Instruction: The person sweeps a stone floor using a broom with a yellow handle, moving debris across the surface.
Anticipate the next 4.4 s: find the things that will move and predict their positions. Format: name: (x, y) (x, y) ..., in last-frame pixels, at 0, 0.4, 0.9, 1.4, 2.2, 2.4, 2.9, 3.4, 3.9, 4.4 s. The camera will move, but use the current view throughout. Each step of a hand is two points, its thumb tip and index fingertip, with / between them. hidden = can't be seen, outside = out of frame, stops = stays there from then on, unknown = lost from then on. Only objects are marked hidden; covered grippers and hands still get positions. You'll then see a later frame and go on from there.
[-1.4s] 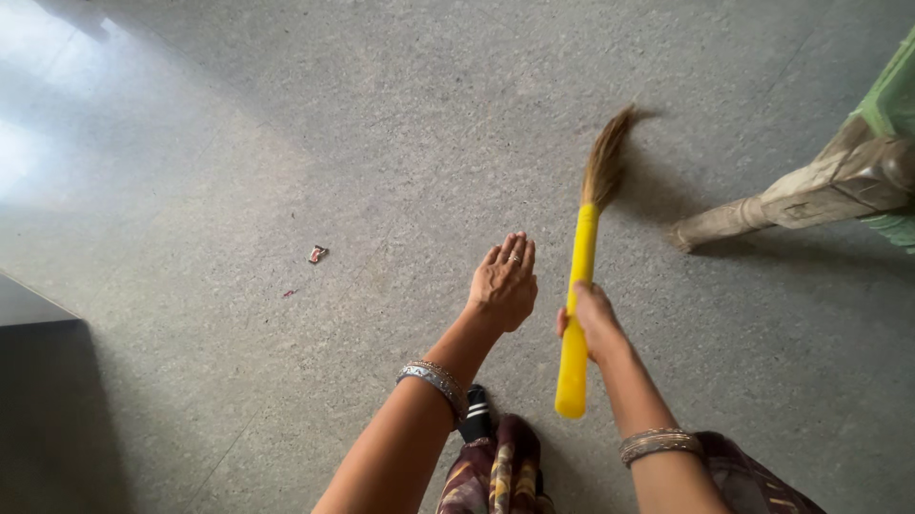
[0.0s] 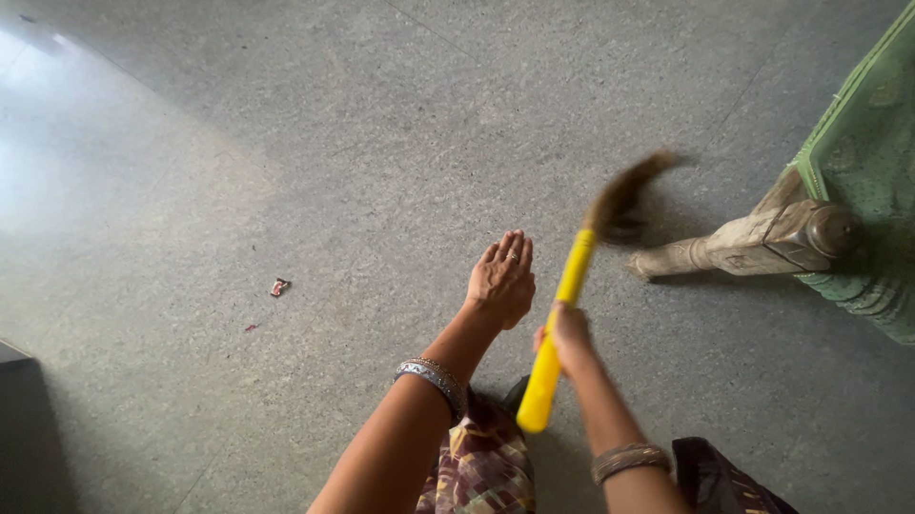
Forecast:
grass broom with yellow handle: (572, 278) (577, 208) (546, 206) (607, 242) (559, 206) (573, 158) (558, 153) (614, 165) (655, 122) (654, 89)
left hand: (531, 277)/(525, 238) (536, 244)/(530, 206) (547, 232)/(541, 194) (565, 229)/(557, 191) (555, 214)/(556, 175) (556, 187)/(553, 150) (552, 170)/(550, 137) (564, 155)/(564, 121) (595, 125)/(597, 88) (623, 122)/(627, 87)
right hand: (558, 298)/(552, 313) (576, 249)/(566, 256) (549, 239)/(542, 258) (594, 254)/(584, 268) (553, 246)/(557, 257) (579, 201)/(577, 212) (554, 190)/(551, 206) (594, 185)/(586, 204) (635, 150)/(622, 167) (644, 118)/(637, 140)

